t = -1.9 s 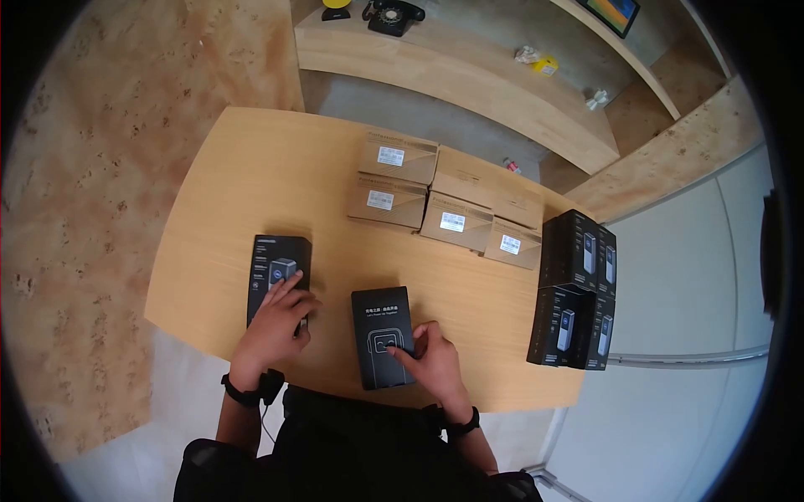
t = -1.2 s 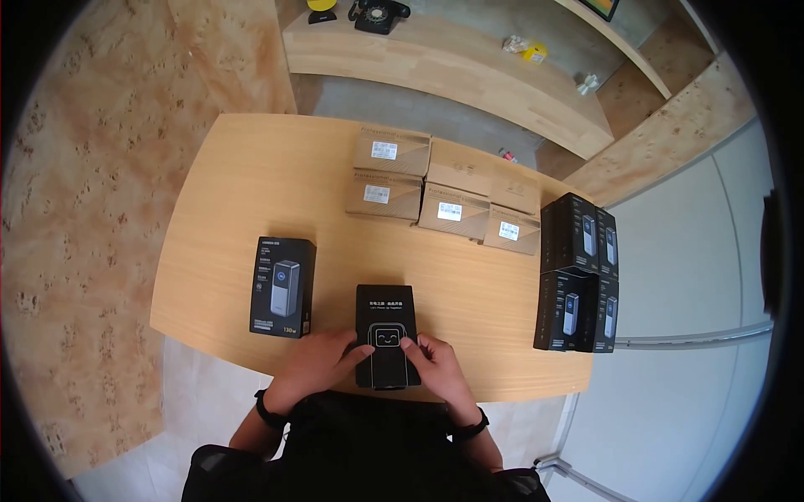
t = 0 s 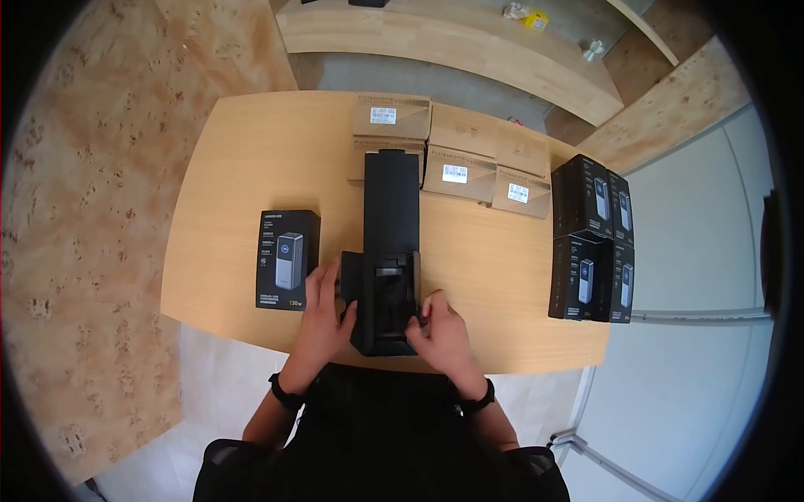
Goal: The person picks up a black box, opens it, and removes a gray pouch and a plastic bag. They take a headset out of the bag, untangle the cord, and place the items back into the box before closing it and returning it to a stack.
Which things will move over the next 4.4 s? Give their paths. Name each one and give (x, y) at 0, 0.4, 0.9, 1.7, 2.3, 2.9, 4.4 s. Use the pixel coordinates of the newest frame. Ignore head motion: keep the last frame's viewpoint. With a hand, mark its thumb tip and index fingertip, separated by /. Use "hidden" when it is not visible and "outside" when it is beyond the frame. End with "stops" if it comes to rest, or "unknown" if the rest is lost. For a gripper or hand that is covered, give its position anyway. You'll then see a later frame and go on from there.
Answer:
black box with flip lid: (388, 304) (391, 304) (392, 309) (387, 316) (399, 340) stops
gray drawstring pouch: (391, 299) (391, 299) (390, 303) (387, 298) (430, 239) (425, 226) (462, 268)
left hand: (351, 305)/(338, 260) (349, 305)/(338, 267) (379, 330)/(358, 280) (381, 339)/(354, 280) (395, 223)/(406, 184) (376, 189)/(382, 175) (465, 272)/(445, 262)
right hand: (410, 320)/(428, 312) (441, 315)/(446, 306) (397, 310)/(402, 282) (407, 307)/(412, 296) (465, 241)/(468, 215) (495, 220)/(492, 210) (469, 243)/(475, 223)

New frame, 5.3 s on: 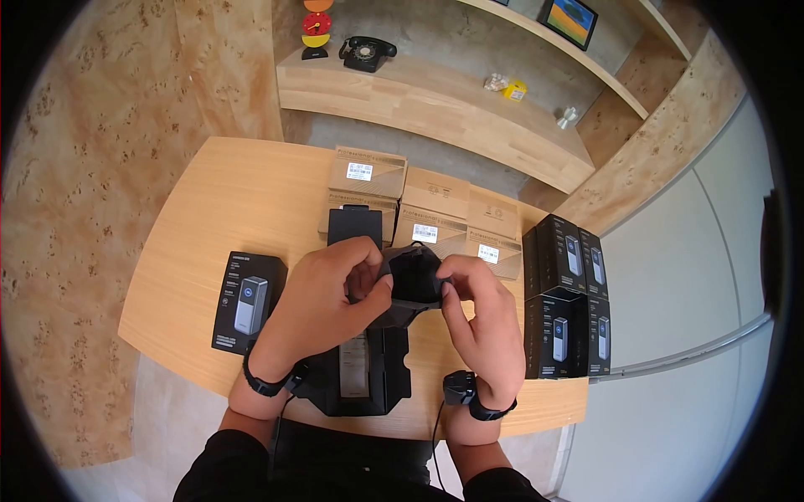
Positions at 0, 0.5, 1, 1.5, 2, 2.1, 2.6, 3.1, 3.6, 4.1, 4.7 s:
gray drawstring pouch: (410, 284) (424, 310) (425, 307) (447, 265) (425, 256) (425, 257) (423, 263) (420, 250) (399, 242) (410, 288) (392, 279)
left hand: (386, 285)/(369, 282) (424, 336)/(415, 328) (424, 345)/(423, 326) (386, 259)/(389, 213) (381, 255)/(379, 221) (381, 255)/(378, 220) (393, 270)/(387, 232) (358, 233)/(356, 209) (324, 218)/(310, 197) (415, 329)/(443, 231) (395, 310)/(416, 213)
right hand: (445, 291)/(442, 267) (417, 324)/(417, 308) (422, 317)/(417, 299) (456, 310)/(484, 260) (434, 296)/(450, 252) (434, 298)/(451, 251) (431, 297)/(445, 253) (464, 281)/(473, 255) (468, 274)/(468, 263) (417, 292)/(422, 285) (425, 280)/(440, 279)

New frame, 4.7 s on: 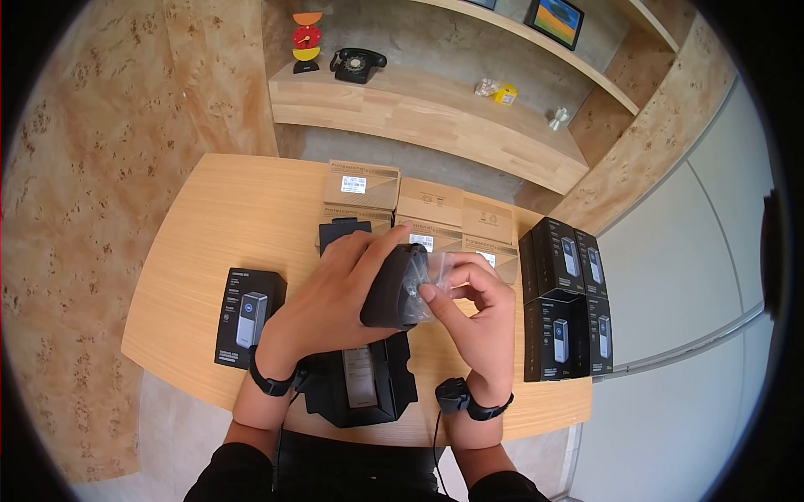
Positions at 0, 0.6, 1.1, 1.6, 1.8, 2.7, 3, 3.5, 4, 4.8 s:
gray drawstring pouch: (388, 291) (399, 293) (404, 307) (489, 273) (498, 282) (499, 291) (496, 292) (478, 327) (424, 321) (439, 294)
left hand: (392, 321)/(408, 226) (398, 321)/(417, 235) (403, 330)/(427, 254) (358, 360)/(363, 324) (355, 388)/(355, 350) (355, 386)/(357, 367) (355, 387)/(357, 354) (398, 353)/(398, 277) (422, 318)/(417, 297) (415, 298)/(409, 273)
right hand: (421, 291)/(435, 289) (401, 305)/(402, 290) (398, 305)/(400, 294) (519, 266)/(516, 265) (529, 269)/(526, 262) (536, 273)/(532, 270) (537, 274)/(532, 270) (513, 311)/(512, 306) (519, 278)/(497, 250) (473, 301)/(488, 281)

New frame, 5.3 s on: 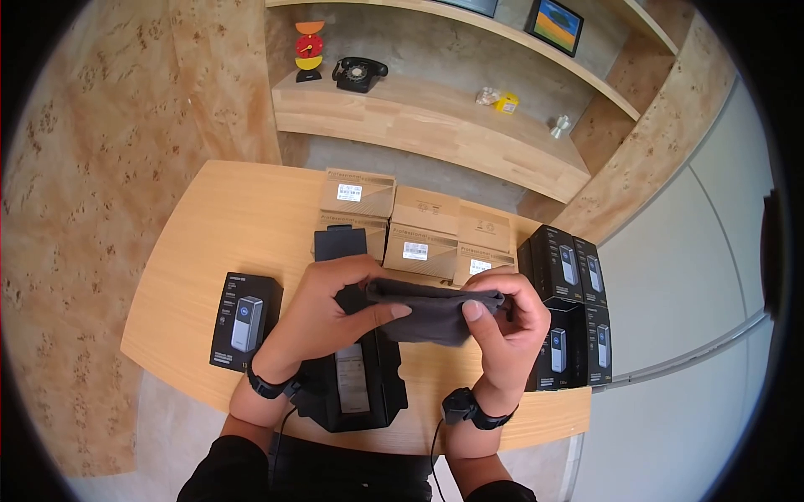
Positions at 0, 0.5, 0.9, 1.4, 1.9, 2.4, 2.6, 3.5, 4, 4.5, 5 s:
gray drawstring pouch: (425, 311) (418, 304) (415, 285) (406, 296) (402, 290) (381, 283) (377, 284) (396, 271) (392, 289) (401, 264) (401, 274)
left hand: (401, 310)/(389, 289) (388, 292)/(367, 275) (400, 301)/(389, 263) (385, 283)/(364, 274) (363, 261)/(355, 247) (346, 247)/(349, 232) (345, 251)/(347, 232) (379, 276)/(379, 243) (382, 281)/(381, 251) (378, 276)/(376, 240) (378, 276)/(385, 240)
right hand: (458, 307)/(473, 288) (453, 301)/(469, 279) (441, 295)/(448, 273) (442, 292)/(441, 279) (446, 289)/(454, 273) (399, 314)/(393, 291) (409, 294)/(406, 290) (420, 282)/(415, 264) (425, 284)/(423, 265) (417, 288)/(418, 261) (431, 279)/(431, 250)

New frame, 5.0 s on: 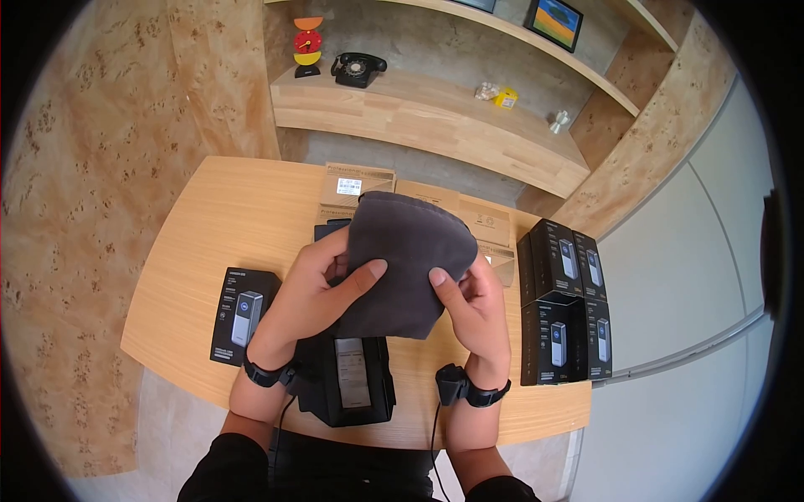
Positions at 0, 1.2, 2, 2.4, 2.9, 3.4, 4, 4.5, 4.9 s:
gray drawstring pouch: (402, 266) (399, 302) (354, 368) (350, 358) (351, 362) (350, 363) (349, 356) (356, 365) (356, 364)
left hand: (380, 268)/(387, 232) (382, 291)/(375, 222) (336, 359)/(319, 323) (384, 407)/(368, 362) (401, 410)/(374, 355) (354, 391)/(351, 365) (355, 387)/(353, 360) (328, 359)/(341, 346) (345, 379)/(351, 353)
right hand: (432, 271)/(432, 242) (436, 302)/(428, 289) (418, 323)/(418, 302) (413, 321)/(417, 304) (412, 321)/(414, 300) (414, 321)/(419, 302) (411, 326)/(418, 306) (417, 324)/(424, 305) (420, 322)/(427, 304)

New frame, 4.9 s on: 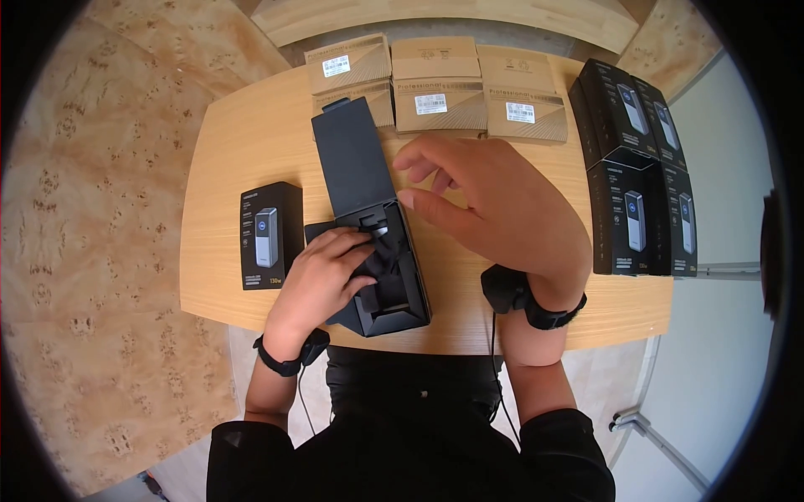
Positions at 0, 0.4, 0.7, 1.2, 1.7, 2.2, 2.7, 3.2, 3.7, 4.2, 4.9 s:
gray drawstring pouch: (379, 261) (385, 262) (373, 267) (382, 268) (388, 268) (388, 268) (386, 280) hidden hidden hidden hidden
left hand: (369, 282)/(370, 249) (391, 276)/(389, 245) (343, 257)/(354, 235) (380, 287)/(386, 249) (387, 285)/(387, 247) (387, 284)/(392, 248) (384, 281)/(376, 240) (349, 290)/(327, 244) (375, 323)/(352, 283) (388, 316)/(376, 286) (397, 331)/(331, 281)
right hand: (413, 195)/(421, 168) (412, 194)/(420, 167) (412, 197)/(422, 167) (416, 198)/(422, 168) (413, 197)/(423, 168) (406, 211)/(411, 182) (406, 260)/(401, 248) (389, 271)/(390, 257) (387, 268)/(385, 238) (378, 264)/(364, 167) (407, 209)/(384, 211)

